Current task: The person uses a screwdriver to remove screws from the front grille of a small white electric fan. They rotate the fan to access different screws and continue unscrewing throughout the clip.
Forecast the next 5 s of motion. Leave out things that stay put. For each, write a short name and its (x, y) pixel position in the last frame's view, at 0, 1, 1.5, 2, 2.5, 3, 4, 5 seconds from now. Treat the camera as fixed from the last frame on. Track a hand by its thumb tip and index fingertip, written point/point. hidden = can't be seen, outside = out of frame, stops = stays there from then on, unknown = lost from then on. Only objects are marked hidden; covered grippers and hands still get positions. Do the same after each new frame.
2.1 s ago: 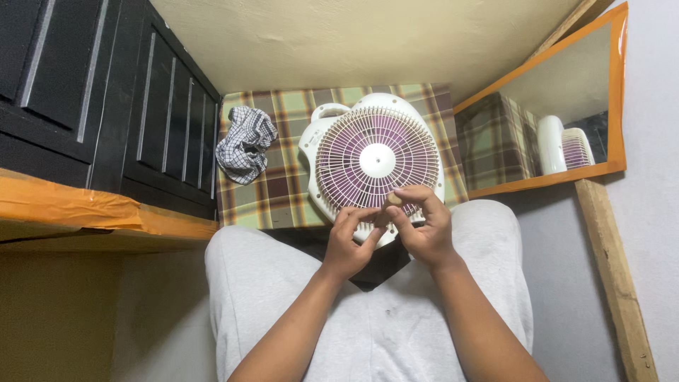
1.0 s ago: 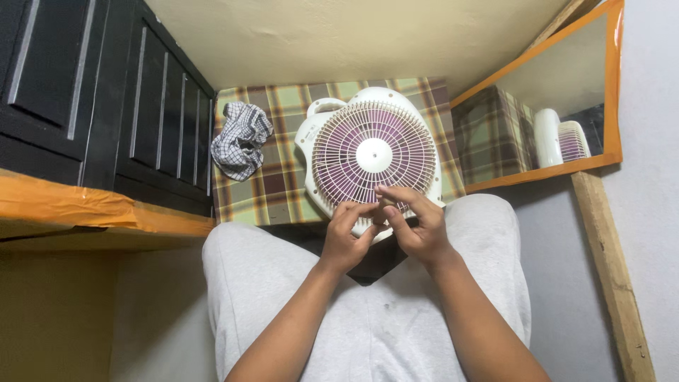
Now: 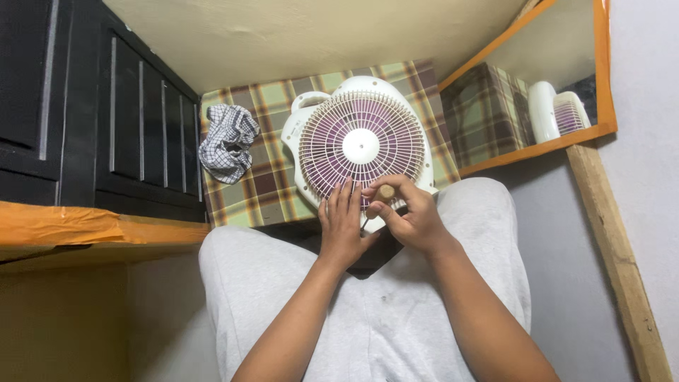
screwdriver with wooden handle: (377, 205) (421, 194) (423, 194) (406, 199) (407, 205) (393, 212) (368, 217) (448, 189)
left hand: (380, 236)/(360, 185) (349, 235)/(346, 181) (349, 235)/(346, 179) (353, 231)/(346, 181) stops
right hand: (372, 205)/(374, 186) (430, 191)/(435, 169) (435, 189)/(443, 165) (413, 194)/(402, 178) (410, 196)/(416, 186) (408, 207)/(417, 191) (357, 225)/(370, 205) (455, 188)/(463, 169)

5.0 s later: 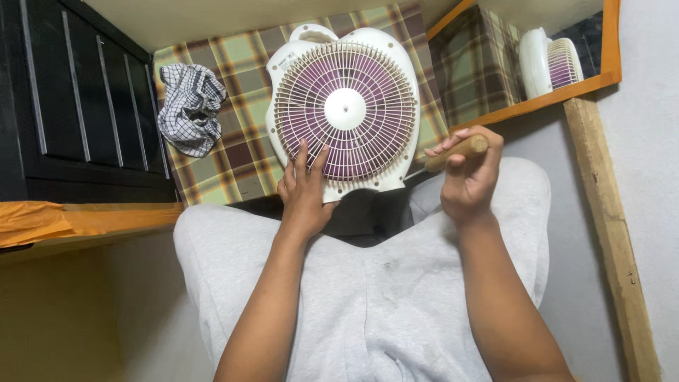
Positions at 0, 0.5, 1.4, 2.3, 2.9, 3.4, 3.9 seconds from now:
screwdriver with wooden handle: (443, 160) (435, 157) (428, 162) (437, 161) (433, 165) (424, 168) (422, 170)
left hand: (342, 204)/(327, 150) (339, 206)/(328, 150) (338, 206)/(328, 149) (302, 176)/(281, 141) (372, 207)/(356, 154) (367, 217)/(343, 150) (366, 217)/(342, 151)
right hand: (451, 160)/(460, 137) (439, 148)/(444, 135) (445, 154)/(440, 128) (452, 154)/(471, 130) (451, 157)/(471, 133) (438, 162)/(457, 139) (433, 166)/(452, 141)

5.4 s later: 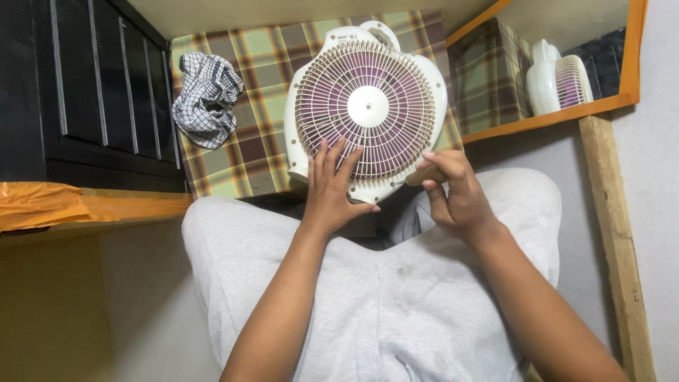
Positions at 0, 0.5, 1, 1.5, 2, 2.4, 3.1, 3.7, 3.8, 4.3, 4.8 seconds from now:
right hand: (425, 179)/(431, 155) (426, 173)/(448, 153) (425, 172)/(455, 154) (428, 168)/(427, 145) (437, 169)/(429, 151) (435, 167)/(436, 143) (433, 169)/(441, 153) (430, 168)/(448, 152) (434, 169)/(438, 151) (432, 165)/(458, 152) (434, 168)/(438, 154)

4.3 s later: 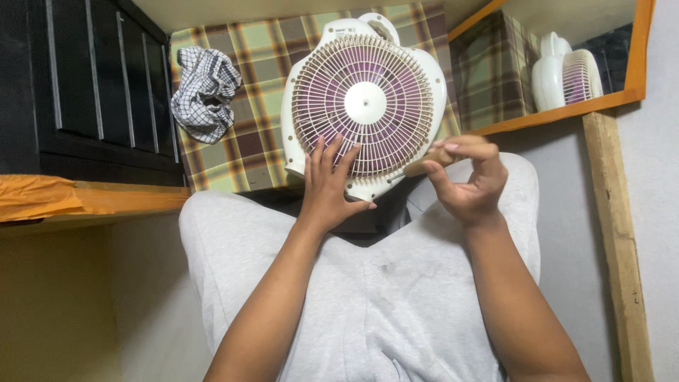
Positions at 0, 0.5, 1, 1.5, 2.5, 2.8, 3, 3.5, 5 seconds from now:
screwdriver with wooden handle: (421, 166) (419, 164) (416, 169) (422, 171) (416, 176) (416, 175) (432, 176) (478, 171) (433, 173)
left hand: (376, 213)/(359, 146) (376, 213)/(359, 146) (372, 210)/(357, 146) (374, 210)/(358, 147) (374, 211)/(357, 146) (375, 210)/(358, 146) (379, 211)/(358, 143) (333, 199)/(307, 134) (361, 181)/(347, 139)
right hand: (424, 161)/(451, 148) (427, 164)/(431, 151) (420, 170)/(420, 151) (429, 160)/(455, 153) (418, 183)/(419, 164) (402, 182)/(421, 158) (425, 175)/(453, 155) (515, 155)/(523, 153) (453, 171)/(472, 155)

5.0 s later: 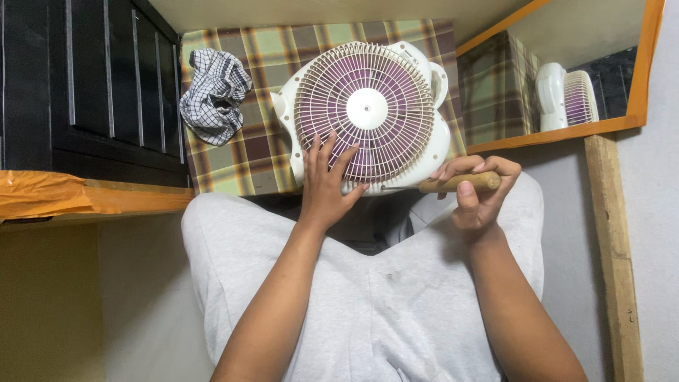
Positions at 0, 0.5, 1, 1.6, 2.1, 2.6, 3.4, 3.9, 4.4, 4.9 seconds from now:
screwdriver with wooden handle: (442, 185) (445, 185) (442, 186) (422, 179) (413, 177) (412, 178) (410, 172) (423, 181) (414, 177) (414, 178)
right hand: (462, 183)/(482, 168) (464, 184)/(485, 170) (459, 183)/(479, 170) (414, 176)/(436, 163) (411, 179)/(417, 163) (419, 180)/(418, 154) (408, 171)/(417, 145) (408, 180)/(434, 163) (409, 179)/(413, 167) (406, 181)/(412, 166)

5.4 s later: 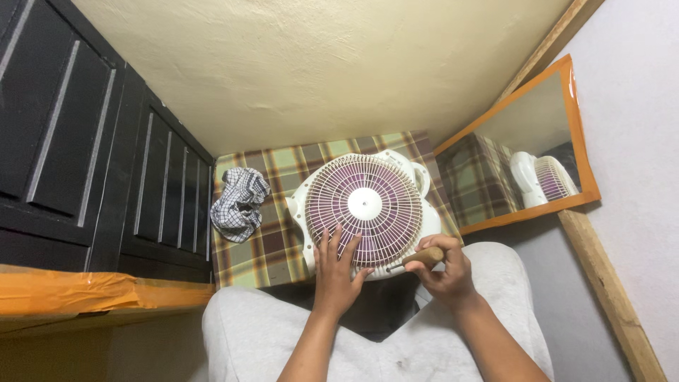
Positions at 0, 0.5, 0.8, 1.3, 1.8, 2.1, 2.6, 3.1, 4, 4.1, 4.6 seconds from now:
small white electric fan with purple blades: (364, 207) (360, 207) (360, 205) (362, 209) (362, 210) (364, 210) (360, 209) (360, 207) (352, 208) stops
screwdriver with wooden handle: (417, 260) (426, 260) (436, 261) (469, 263) (478, 260) (471, 256) (458, 244) (449, 246) (475, 250) (465, 249) (457, 246)
left hand: (373, 270)/(359, 235) (374, 270)/(358, 235) (383, 266)/(363, 232) (373, 285)/(361, 235) (366, 289)/(357, 237) (365, 290)/(357, 238) (352, 284)/(350, 233) (351, 279)/(322, 225) (334, 270)/(310, 229) (331, 269)/(309, 227) (346, 266)/(290, 227)
right hand: (407, 268)/(430, 245) (414, 257)/(439, 245) (426, 242)/(442, 246) (495, 245)/(493, 255) (486, 247)/(491, 258) (468, 241)/(477, 249) (449, 248)/(464, 234) (440, 248)/(450, 226) (489, 242)/(492, 229) (480, 244)/(481, 228) (467, 239)/(474, 229)

